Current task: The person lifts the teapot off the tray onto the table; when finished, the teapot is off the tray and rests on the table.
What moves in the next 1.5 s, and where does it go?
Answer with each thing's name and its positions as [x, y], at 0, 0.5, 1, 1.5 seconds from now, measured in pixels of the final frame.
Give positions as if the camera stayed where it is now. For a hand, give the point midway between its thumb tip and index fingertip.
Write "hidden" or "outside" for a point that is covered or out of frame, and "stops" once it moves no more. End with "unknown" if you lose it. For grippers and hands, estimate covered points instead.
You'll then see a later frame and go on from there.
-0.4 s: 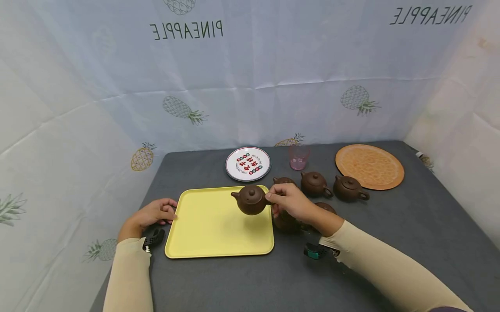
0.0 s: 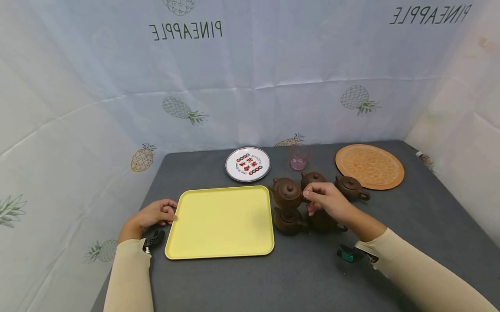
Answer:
small brown clay teapot: [287, 194] [326, 197] [353, 204] [360, 214]
right hand: [306, 198] [347, 204] [375, 213] [381, 223]

